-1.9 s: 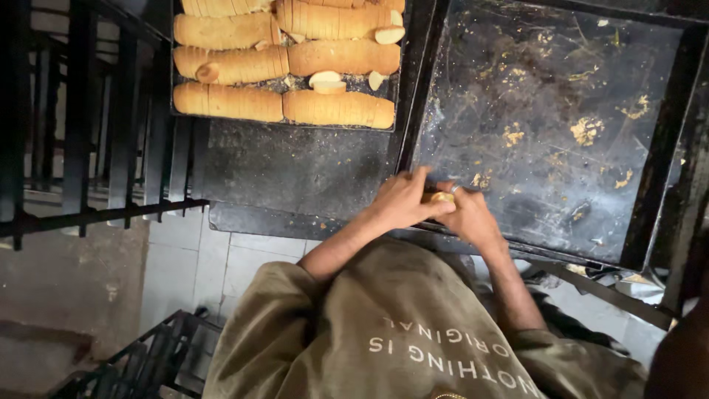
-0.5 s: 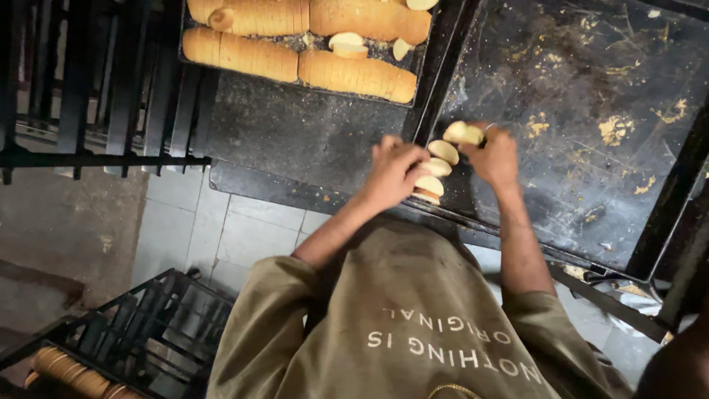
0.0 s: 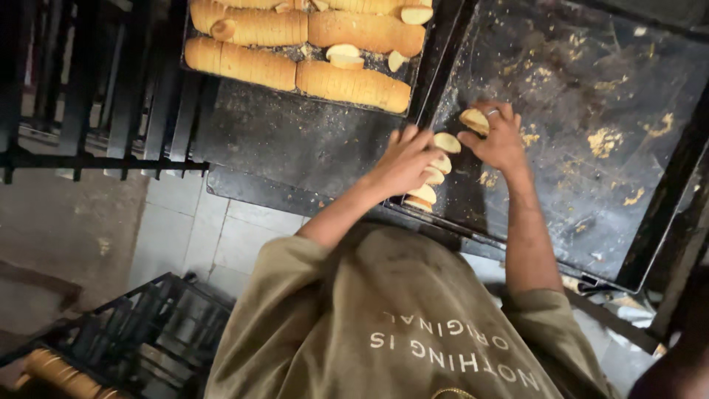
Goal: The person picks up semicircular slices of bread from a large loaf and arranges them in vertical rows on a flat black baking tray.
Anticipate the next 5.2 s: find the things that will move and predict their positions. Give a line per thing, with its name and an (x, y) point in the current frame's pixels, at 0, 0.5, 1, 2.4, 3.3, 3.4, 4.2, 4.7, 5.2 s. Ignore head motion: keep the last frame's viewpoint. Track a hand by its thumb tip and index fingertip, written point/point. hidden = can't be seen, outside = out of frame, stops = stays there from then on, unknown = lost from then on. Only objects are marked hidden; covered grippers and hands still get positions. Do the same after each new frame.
small stack of bread slices: (474, 120) (458, 115) (456, 97) (441, 101) stops
semicircular bread slice: (343, 52) (343, 52) (343, 52) hidden (470, 75) (465, 68) (449, 99) stops
pale bread slice: (348, 62) (348, 62) (348, 62) (348, 62) (348, 62) (348, 62) (337, 56) (419, 71) (467, 78)
left hand: (430, 176)/(441, 160) (416, 189)/(429, 169) (418, 199)/(418, 195) (347, 57)/(342, 40) (445, 109)/(453, 98) (440, 105)/(446, 97) (345, 62)/(336, 51) (423, 71)/(416, 60) (412, 67)/(405, 46)
right hand: (462, 139)/(472, 108) (450, 140)/(458, 103) (458, 102)/(456, 86) (425, 137)/(428, 114) (468, 81)/(489, 63) (466, 84)/(480, 60) (385, 67)/(401, 53) (439, 68)/(436, 64) (477, 78)/(485, 73)

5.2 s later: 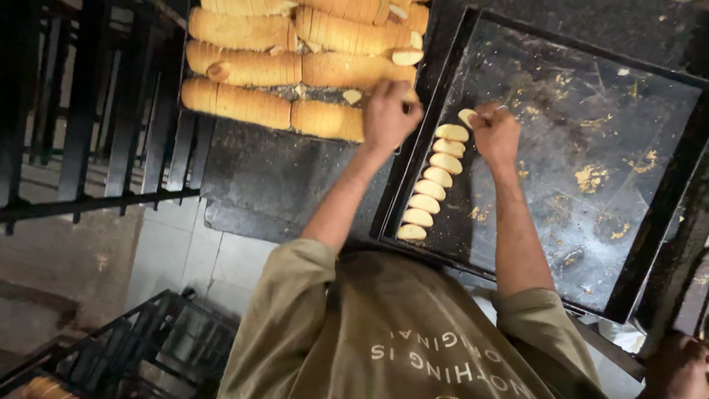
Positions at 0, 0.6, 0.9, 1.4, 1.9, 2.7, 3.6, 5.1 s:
pale bread slice: (468, 116) (453, 111) (454, 111) (453, 108) (439, 116) stops
small wedge of bread: (407, 106) (472, 111) (472, 109) (471, 115) (468, 118) hidden (459, 119) (459, 119)
small bread end piece: (352, 96) (352, 96) (352, 96) (352, 96) (381, 90) (435, 78) (486, 106) hidden
semicircular bread slice: (407, 57) (407, 57) (407, 57) (407, 57) (407, 57) (407, 57) (465, 102) (451, 102)
left hand: (415, 104)/(408, 85) (454, 115)/(448, 105) (456, 112)/(451, 104) (451, 109)/(456, 98) (392, 89)/(387, 85) (365, 74)/(363, 60) (449, 100)/(464, 92) (366, 18)/(326, 1)
right hand: (476, 114)/(483, 109) (475, 115)/(478, 105) (474, 115)/(472, 100) (472, 123)/(474, 108) (479, 112)/(484, 103) (440, 88)/(436, 69) (489, 111)/(493, 99) (437, 179)/(447, 163)

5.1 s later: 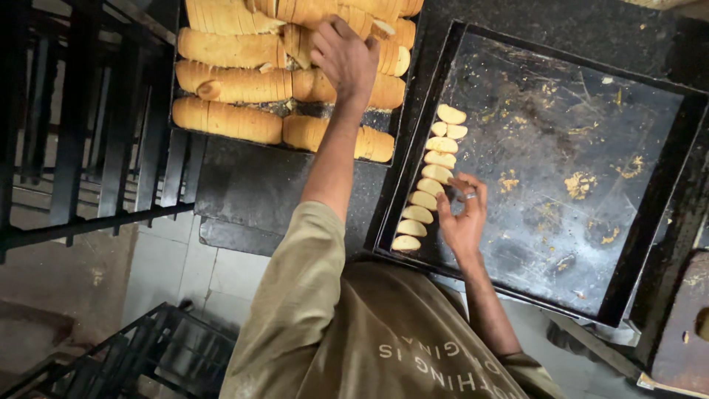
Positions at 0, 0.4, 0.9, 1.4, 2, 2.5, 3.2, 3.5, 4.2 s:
stack of bread slices: hidden (316, 20) (473, 119) (480, 85) (492, 71) (495, 68) (446, 269) (476, 246) (445, 220)
left hand: (369, 38)/(332, 21) (368, 38)/(325, 16) (479, 131)/(448, 96) (450, 84)/(446, 80) (462, 116)/(483, 102) (465, 111)/(476, 92) (415, 71)/(422, 54) (455, 165)/(464, 147) (407, 170)/(401, 170)
right hand: (442, 194)/(452, 179) (437, 192)/(446, 176) (454, 138)/(486, 98) (475, 101)/(486, 66) (489, 78)/(491, 58) (498, 72)/(493, 53) (450, 278)/(437, 262) (474, 254)/(475, 233) (451, 207)/(455, 188)

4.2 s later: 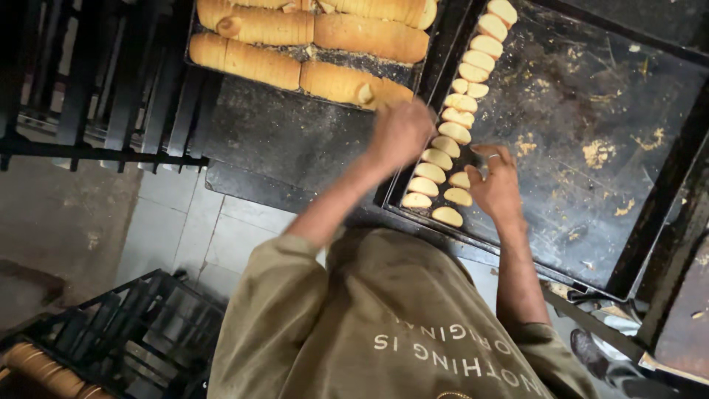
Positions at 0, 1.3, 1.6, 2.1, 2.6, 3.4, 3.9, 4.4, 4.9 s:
stack of bread slices: hidden (490, 106) (503, 133) (499, 127) (500, 123) (511, 93) (501, 88) stops
left hand: (426, 129)/(420, 130) (496, 118)/(469, 95) (508, 132)/(478, 124) (471, 168)/(478, 162) (462, 170)/(466, 163) (477, 120)/(491, 108) (369, 82)/(358, 70) outside outside
right hand: (470, 169)/(475, 150) (477, 123)/(498, 97) (481, 157)/(498, 132) (492, 137)/(505, 111) (495, 138)/(502, 111) (516, 101)/(514, 81) (465, 92)/(461, 71) (366, 120)/(354, 102) (403, 122)/(406, 103)

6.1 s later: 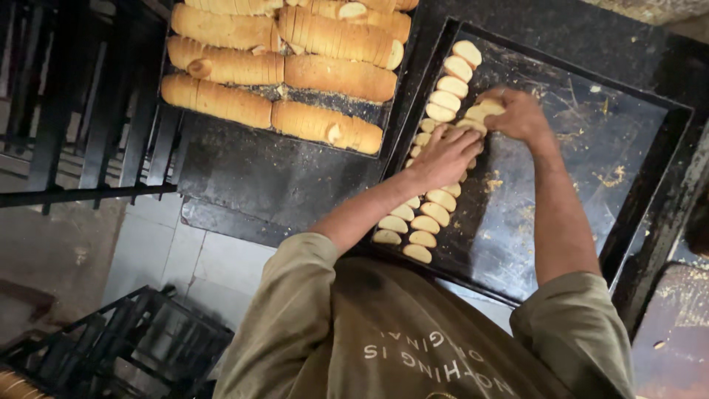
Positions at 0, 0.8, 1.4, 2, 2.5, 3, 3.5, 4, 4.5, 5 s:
small stack of bread slices: (485, 110) (479, 91) (478, 91) (478, 91) (478, 91) (478, 91) (478, 91) hidden hidden hidden
semicircular bread slice: hidden hidden hidden hidden (397, 51) (478, 155) (499, 76) stops
semicircular bread slice: (352, 11) (352, 11) (352, 11) (352, 11) (352, 11) (341, 26) (372, 22) (402, 18) (517, 61) (500, 64)
left hand: (463, 158)/(476, 143) (429, 117)/(437, 102) outside (300, 2)/outside (393, 60)/(390, 29) (317, 31)/(328, 16) (341, 25)/(355, 9) (398, 31)/outside (492, 106)/(504, 77) (488, 104)/(492, 69)
right hand: (488, 123)/(485, 98) (481, 99)/(481, 75) (422, 165)/(429, 146) (409, 179)/(417, 160) (405, 166)/(423, 141) (470, 144)/(482, 127) (500, 75)/(508, 64) (507, 87)/(505, 60) (527, 67)/(539, 63) (507, 79)/(521, 60)

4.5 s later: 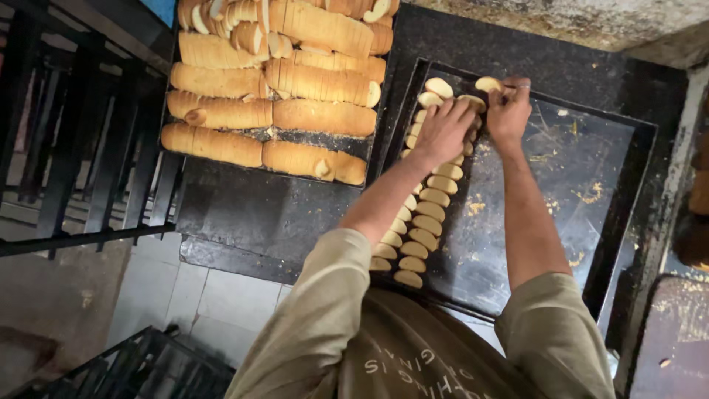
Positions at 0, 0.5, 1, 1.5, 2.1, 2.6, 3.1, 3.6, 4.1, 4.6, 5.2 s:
semicircular bread slice: (489, 84) (474, 87) (474, 87) (474, 87) (474, 87) (474, 87) hidden hidden hidden hidden hidden
stack of bread slices: hidden hidden (242, 32) (306, 74) (474, 140) (476, 151) (444, 282) (453, 256) (439, 248) stops
left hand: (465, 128)/(474, 101) (460, 126)/(460, 95) (259, 47)/(228, 24) (321, 79)/(290, 55) (455, 143)/(453, 94) (447, 158)/(444, 107) (416, 252)/(421, 244) (424, 280)/(422, 274) (424, 288)/(428, 279) (295, 124)/(281, 109) (293, 84)/(262, 51)
right hand: (496, 90)/(506, 87) (477, 103)/(488, 85) (344, 100)/(365, 58) (361, 124)/(375, 72) (481, 137)/(487, 131) (490, 149)/(491, 145) (439, 293)/(439, 270) (448, 267)/(448, 245) (447, 253)/(442, 232) (438, 252)/(439, 233) (442, 258)/(438, 236)

